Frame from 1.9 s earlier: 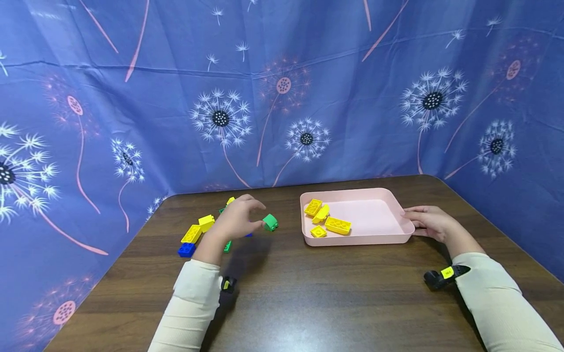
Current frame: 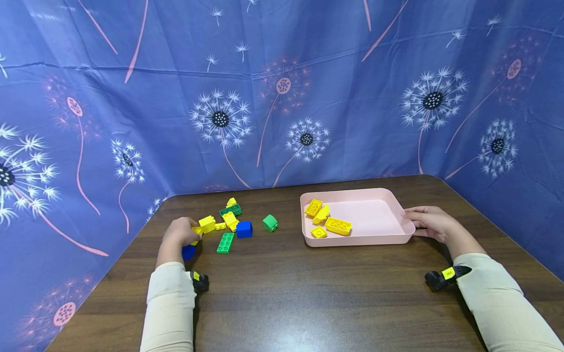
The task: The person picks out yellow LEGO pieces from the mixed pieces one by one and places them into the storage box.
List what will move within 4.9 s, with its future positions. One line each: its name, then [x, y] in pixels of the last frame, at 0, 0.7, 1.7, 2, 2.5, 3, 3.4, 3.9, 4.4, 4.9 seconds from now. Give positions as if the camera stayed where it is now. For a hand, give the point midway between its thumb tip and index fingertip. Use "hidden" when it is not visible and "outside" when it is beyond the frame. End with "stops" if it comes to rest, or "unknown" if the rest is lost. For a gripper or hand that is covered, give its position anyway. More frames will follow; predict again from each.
long yellow LEGO brick: [196, 233] [196, 222] [238, 209] [260, 211] [294, 204] [328, 203] [353, 211] [368, 231] [363, 232] [363, 232]
left hand: [201, 235] [200, 223] [246, 209] [269, 213] [303, 206] [337, 206] [362, 214] [378, 231] [379, 227] [365, 223]

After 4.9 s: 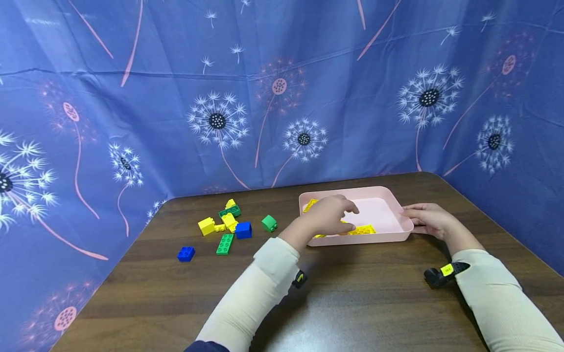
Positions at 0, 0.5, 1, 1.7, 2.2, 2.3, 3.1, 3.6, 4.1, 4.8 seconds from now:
tall square yellow LEGO brick: [207, 226] [207, 226] [207, 226] [207, 226] [207, 226] [207, 226] [207, 228] [207, 221] [224, 211] [253, 212]
left hand: [363, 222] [326, 222] [279, 212] [233, 205] [216, 212] [215, 213] [213, 227] [214, 219] [231, 211] [261, 211]

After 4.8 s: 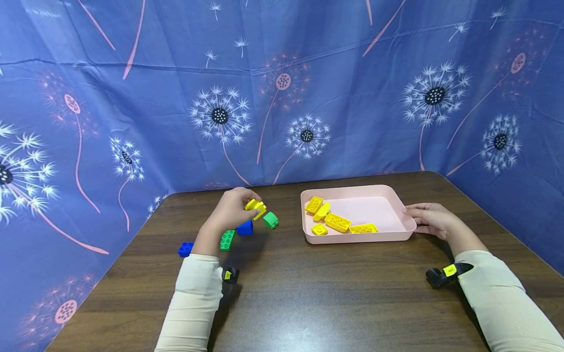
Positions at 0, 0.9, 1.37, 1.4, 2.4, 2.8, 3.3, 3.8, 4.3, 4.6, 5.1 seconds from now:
tall square yellow LEGO brick: [256, 208] [290, 217] [309, 210] [312, 209] [348, 213] [350, 215] [361, 214] stops
left hand: [263, 207] [299, 218] [319, 209] [321, 209] [356, 216] [360, 213] [356, 212] [345, 217] [315, 223] [291, 225] [260, 216]

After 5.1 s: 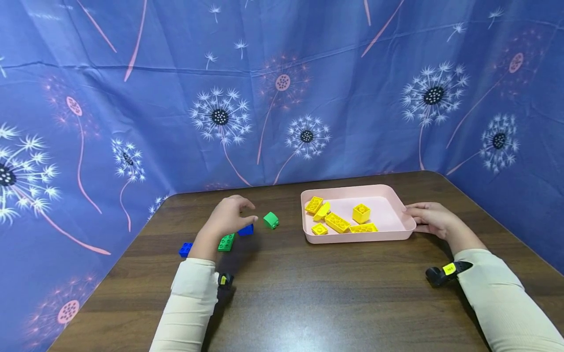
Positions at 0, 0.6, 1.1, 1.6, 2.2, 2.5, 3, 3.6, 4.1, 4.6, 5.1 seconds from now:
small yellow LEGO piece: hidden hidden [223, 224] [223, 225] [221, 227] [222, 222] [232, 211] [252, 210] [286, 213] [315, 214] [317, 221]
left hand: [260, 216] [240, 217] [228, 223] [227, 229] [222, 229] [224, 224] [235, 213] [258, 213] [293, 215] [320, 214] [323, 221]

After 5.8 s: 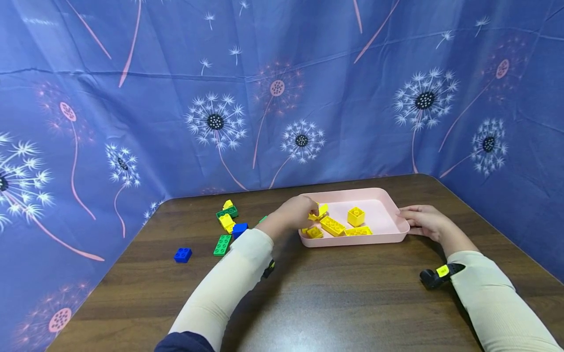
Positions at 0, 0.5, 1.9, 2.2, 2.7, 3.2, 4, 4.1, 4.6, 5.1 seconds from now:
curved yellow LEGO piece: [226, 221] [226, 221] [227, 220] [227, 219] [229, 216] [224, 229] [219, 228] [218, 227] [223, 215] [254, 209]
left hand: [320, 221] [296, 225] [235, 222] [233, 220] [234, 220] [230, 224] [224, 227] [224, 226] [230, 216] [261, 209]

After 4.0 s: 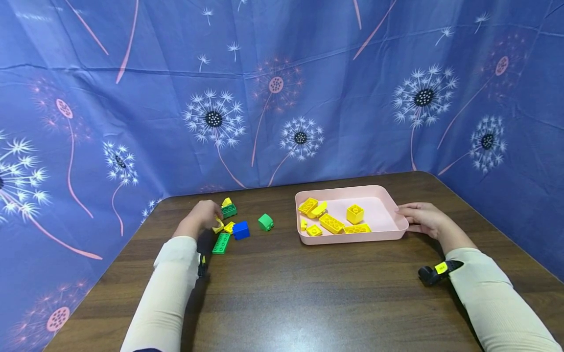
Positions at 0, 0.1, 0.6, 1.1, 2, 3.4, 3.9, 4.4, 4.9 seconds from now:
curved yellow LEGO piece: [218, 226] [217, 225] [222, 213] [253, 207] [319, 208] [340, 212] stops
left hand: [223, 225] [223, 224] [229, 214] [260, 207] [324, 207] [338, 205] [298, 207] [261, 216] [248, 215]

